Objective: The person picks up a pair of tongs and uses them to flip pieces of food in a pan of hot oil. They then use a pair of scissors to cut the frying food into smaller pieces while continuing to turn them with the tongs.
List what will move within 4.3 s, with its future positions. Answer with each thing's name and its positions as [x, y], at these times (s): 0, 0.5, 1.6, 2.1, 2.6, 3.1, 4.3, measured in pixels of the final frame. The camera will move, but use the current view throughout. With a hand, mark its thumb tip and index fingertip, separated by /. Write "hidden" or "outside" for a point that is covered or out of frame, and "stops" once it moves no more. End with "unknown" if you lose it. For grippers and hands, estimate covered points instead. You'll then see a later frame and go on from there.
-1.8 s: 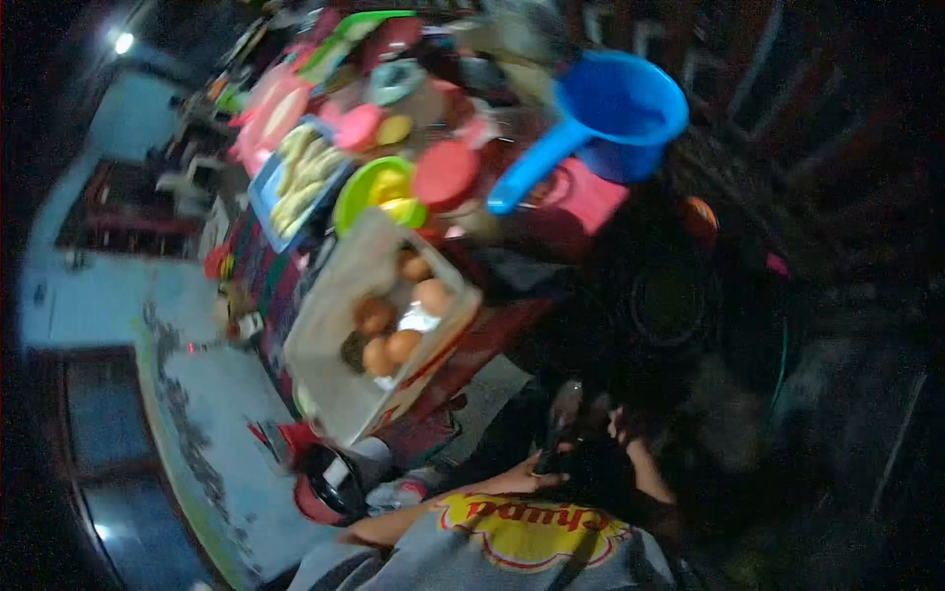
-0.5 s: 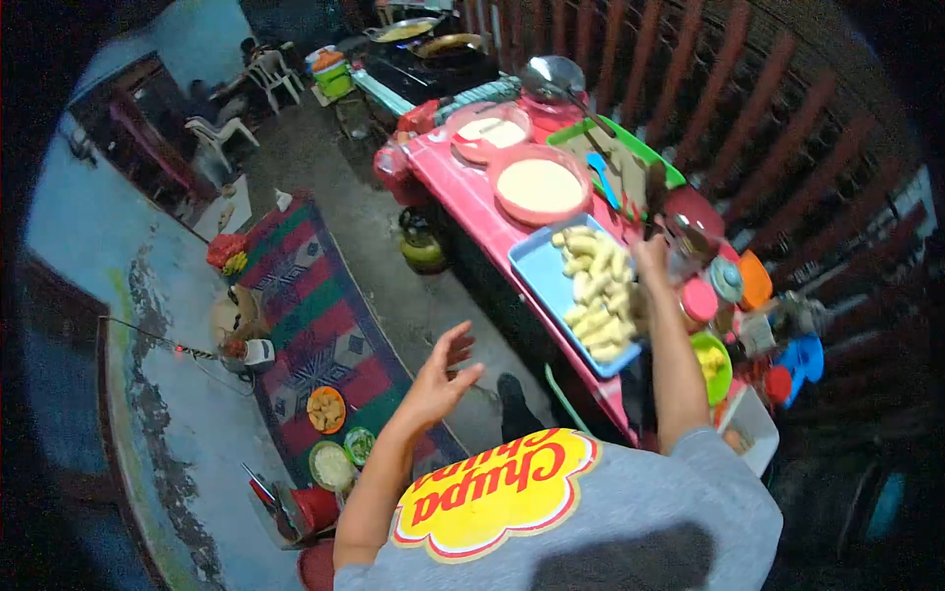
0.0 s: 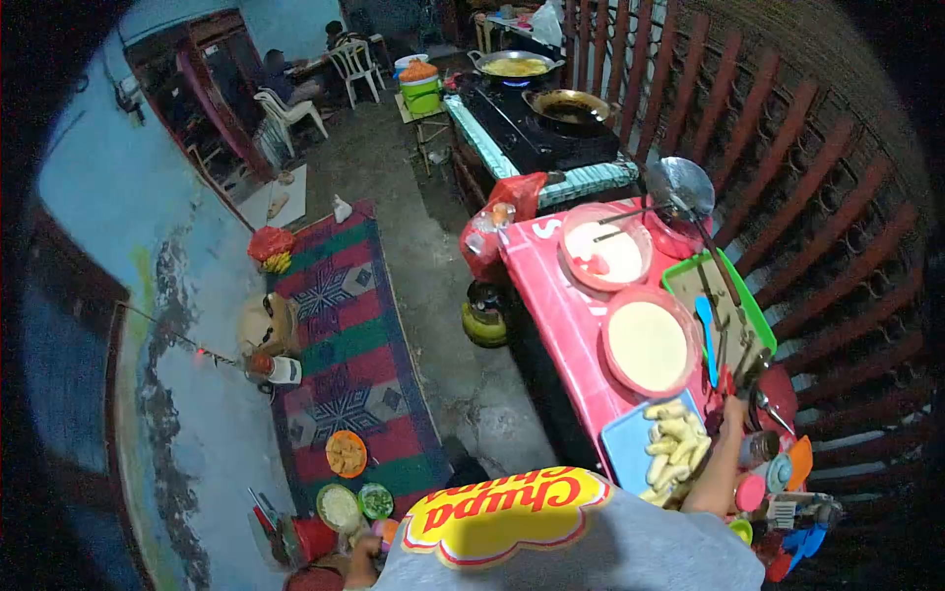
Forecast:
red-handled metal tongs: [718, 372] [736, 329] [362, 118] [415, 50] [463, 49] stops
black tongs: [749, 372] [755, 367] [443, 152] [504, 55] [521, 60] stops
left hand: [381, 534]/[376, 534] [348, 306]/[351, 307] [367, 118]/[369, 119] [401, 52]/[410, 56] [443, 49]/[451, 38] [453, 55]/[465, 44] [457, 54]/[461, 48]
right hand: [730, 392]/[730, 390] [736, 358]/[740, 360] [425, 162]/[425, 172] [499, 51]/[503, 65] [522, 67]/[528, 52] [521, 71]/[528, 60] [517, 71]/[522, 61]

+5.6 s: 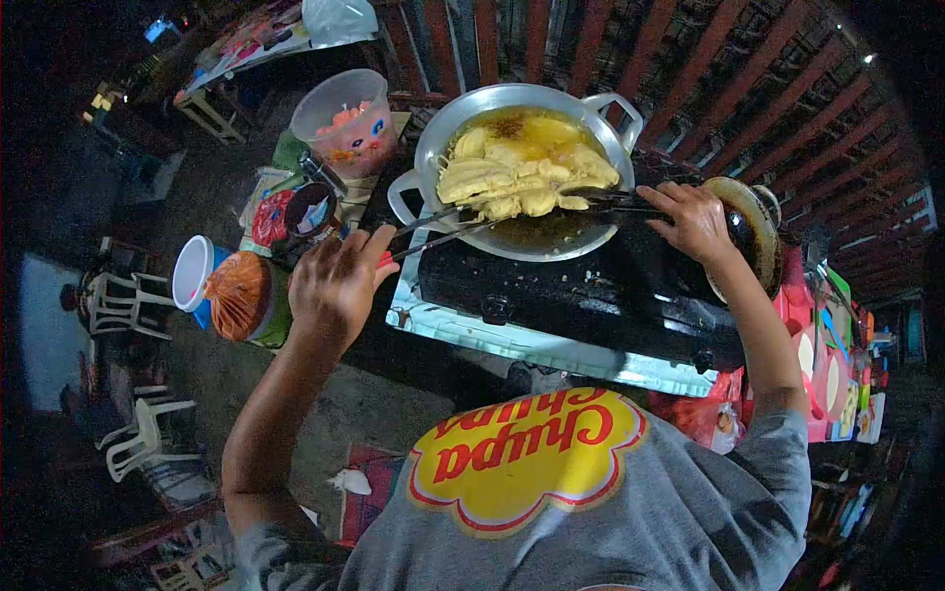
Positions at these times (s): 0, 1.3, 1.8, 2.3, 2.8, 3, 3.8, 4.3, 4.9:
red-handled metal tongs: [436, 230] [402, 202] [398, 168] [489, 208] [508, 231] [493, 232] [489, 243] [469, 241] [453, 237]
black tongs: [616, 202] [636, 174] [642, 205] [626, 177] [624, 184] [619, 184] [651, 191] [655, 189] [652, 214]
left hand: [388, 272]/[387, 230] [364, 247]/[349, 197] [365, 212]/[358, 159] [445, 261]/[426, 201] [476, 273]/[467, 219] [466, 274]/[455, 225] [459, 280]/[456, 236] [433, 279]/[428, 237] [415, 276]/[408, 237]
right hand: [653, 224]/[642, 189] [666, 186]/[669, 159] [674, 231]/[678, 193] [671, 204]/[649, 154] [668, 213]/[648, 162] [660, 209]/[640, 164] [697, 213]/[677, 170] [694, 209]/[682, 172] [700, 232]/[680, 195]

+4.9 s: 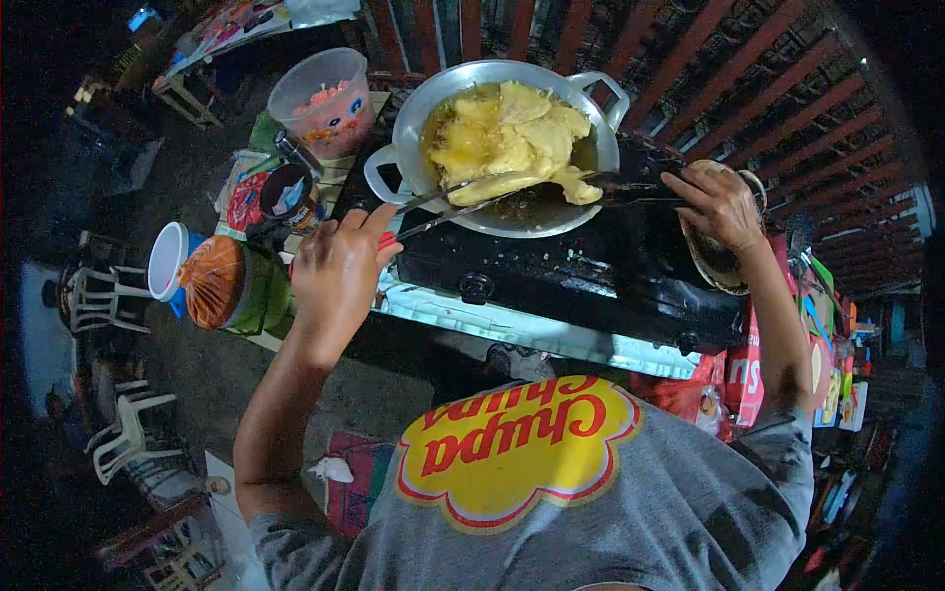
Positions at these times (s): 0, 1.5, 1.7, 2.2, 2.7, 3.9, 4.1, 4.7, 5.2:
red-handled metal tongs: [431, 211] [379, 203] [396, 195] [408, 193] [415, 191] [406, 189] [402, 190] [394, 197] [390, 187]
black tongs: [638, 192] [592, 196] [601, 199] [582, 198] [602, 220] [622, 205] [621, 210] [616, 230] [563, 223]
clump of battered banana fritters: [509, 145] [511, 143] [514, 141] [499, 137] [498, 138] [488, 138] stops
left hand: [391, 252]/[384, 211] [337, 250]/[331, 187] [348, 237]/[354, 179] [363, 220]/[369, 180] [366, 223]/[369, 183] [353, 220]/[354, 183] [349, 225]/[350, 188] [345, 231]/[346, 194] [335, 219]/[340, 179]
right hand: [686, 213]/[667, 173] [633, 218]/[626, 178] [638, 224]/[635, 184] [626, 232]/[619, 183] [620, 257]/[634, 219] [643, 239]/[654, 204] [647, 248]/[660, 211] [667, 264]/[667, 222] [600, 270]/[599, 219]

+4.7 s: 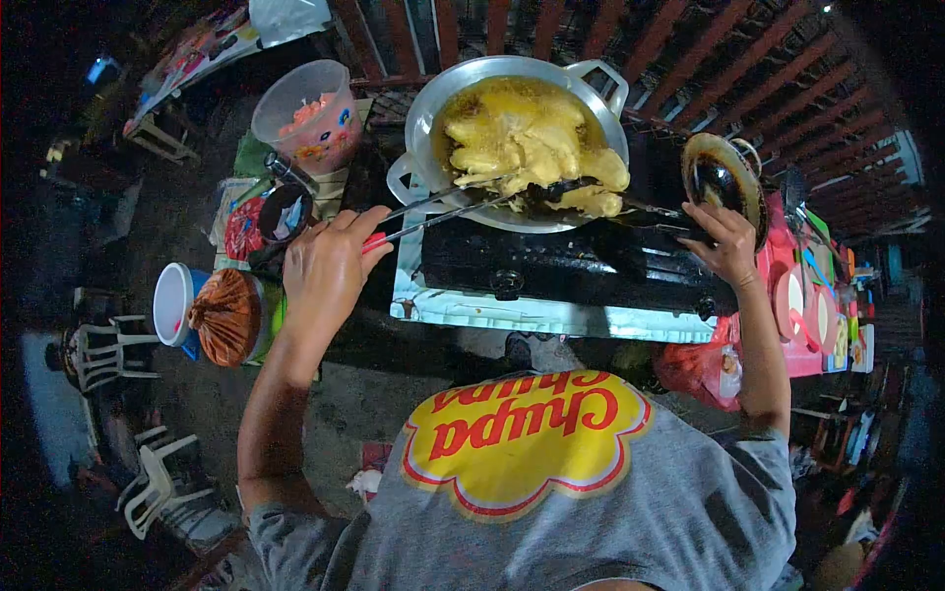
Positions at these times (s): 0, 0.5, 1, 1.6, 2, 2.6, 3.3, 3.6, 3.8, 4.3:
red-handled metal tongs: [431, 208] [426, 199] [418, 198] [405, 208] [473, 195] [484, 185] [480, 188] [516, 187] [520, 170] [525, 165]
black tongs: [638, 214] [594, 215] [617, 178] [656, 176] [661, 174] [668, 176] [681, 179] [677, 179] [667, 188] [663, 205]
clump of battered banana fritters: [524, 148] [526, 142] [520, 141] [522, 141] [535, 143] [542, 146] stops
left hand: [384, 248]/[380, 211] [373, 238]/[372, 196] [364, 243]/[360, 203] [354, 260]/[344, 216] [433, 235]/[436, 185] [434, 221]/[433, 182] [428, 226]/[427, 184] [458, 219]/[463, 164] [472, 199]/[478, 159] [475, 189]/[480, 153]
right hand: [687, 241]/[685, 202] [632, 255]/[628, 207] [643, 211]/[644, 175] [682, 201]/[678, 163] [688, 198]/[681, 156] [696, 200]/[694, 166] [715, 203]/[711, 167] [707, 207]/[703, 166] [704, 217]/[698, 176] [698, 238]/[690, 197]

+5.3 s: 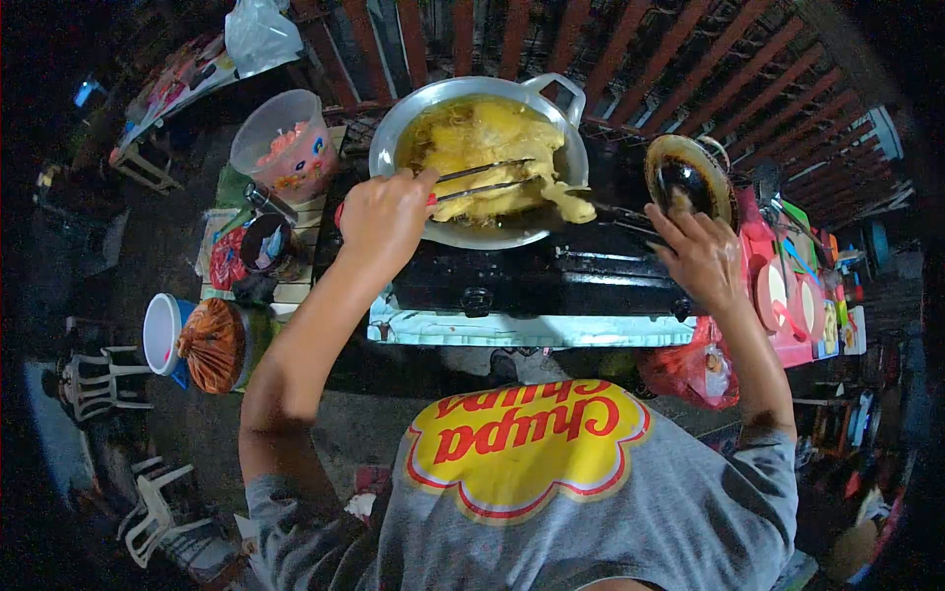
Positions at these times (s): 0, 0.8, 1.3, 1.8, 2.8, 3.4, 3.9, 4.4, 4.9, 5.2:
red-handled metal tongs: [472, 182] [452, 188] [422, 203] [418, 210] [409, 203] [389, 209] [389, 207] [479, 158] [470, 164] [458, 159]
black tongs: [623, 219] [576, 219] [573, 157] [554, 179] [574, 150] [598, 131] [597, 130] [573, 147] [603, 152] [583, 133]
clump of battered banana fritters: [493, 160] [479, 157] [467, 157] [460, 162] [467, 163] [470, 163] [478, 162] [493, 162] [494, 154] [494, 150]
left hand: [427, 211]/[425, 179] [407, 219]/[410, 181] [370, 243]/[369, 204] [373, 251]/[368, 212] [366, 243]/[361, 208] [341, 250]/[341, 215] [348, 249]/[339, 198] [437, 192]/[431, 150] [423, 194]/[424, 160] [407, 194]/[406, 157]
right hand: [660, 244]/[652, 203] [624, 249]/[609, 203] [613, 182]/[598, 138] [593, 206]/[582, 155] [611, 173]/[605, 137] [634, 152]/[629, 124] [631, 154]/[633, 125] [606, 167]/[605, 132] [636, 182]/[633, 139] [613, 156]/[604, 119]

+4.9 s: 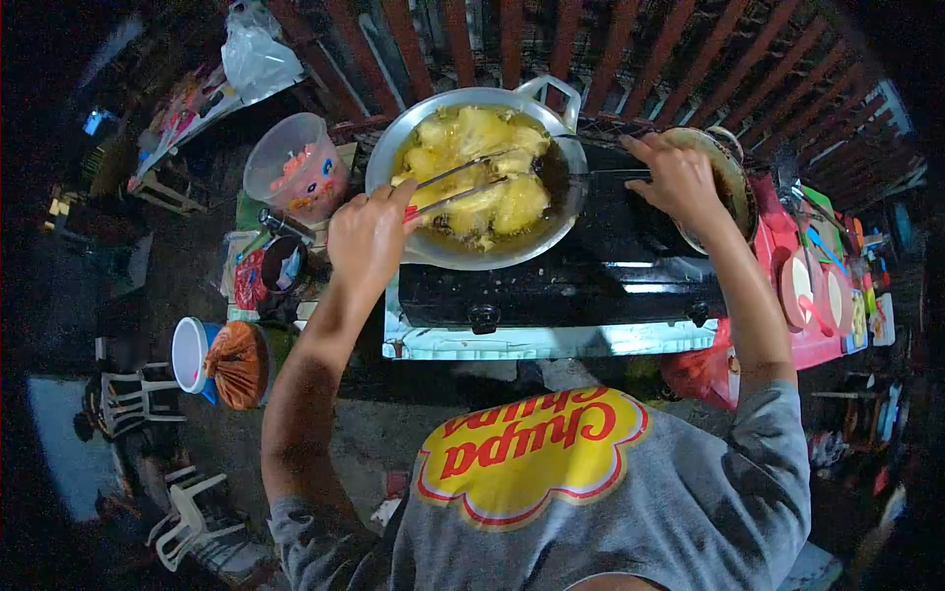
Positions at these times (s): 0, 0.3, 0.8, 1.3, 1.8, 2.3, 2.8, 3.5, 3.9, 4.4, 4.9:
red-handled metal tongs: [455, 186] [443, 182] [401, 196] [402, 198] [396, 177] [437, 169] [440, 171] [443, 165] [445, 167] [448, 171] [435, 175]
black tongs: [598, 157] [576, 138] [589, 140] [524, 150] [554, 133] [544, 140] [590, 138] [542, 124] [536, 133] [521, 234] [538, 142]
clump of battered banana fritters: [478, 173] [480, 169] [474, 171] [466, 182] [472, 182] [477, 178] [477, 181] [480, 182] [478, 184] [471, 189] [465, 186]
left hand: [412, 221]/[408, 187] [395, 222]/[390, 186] [357, 244]/[348, 209] [360, 241]/[351, 205] [370, 216]/[356, 177] [401, 202]/[397, 172] [402, 203]/[399, 176] [409, 192]/[409, 161] [403, 184]/[402, 182] [410, 199]/[406, 172] [395, 210]/[391, 183]
right hand: [636, 186]/[629, 139] [611, 159]/[597, 120] [622, 155]/[607, 117] [563, 166]/[542, 128] [593, 151]/[590, 122] [592, 152]/[571, 115] [622, 159]/[620, 128] [584, 115]/[573, 99] [575, 117]/[575, 112] [559, 244]/[558, 225] [577, 159]/[563, 122]

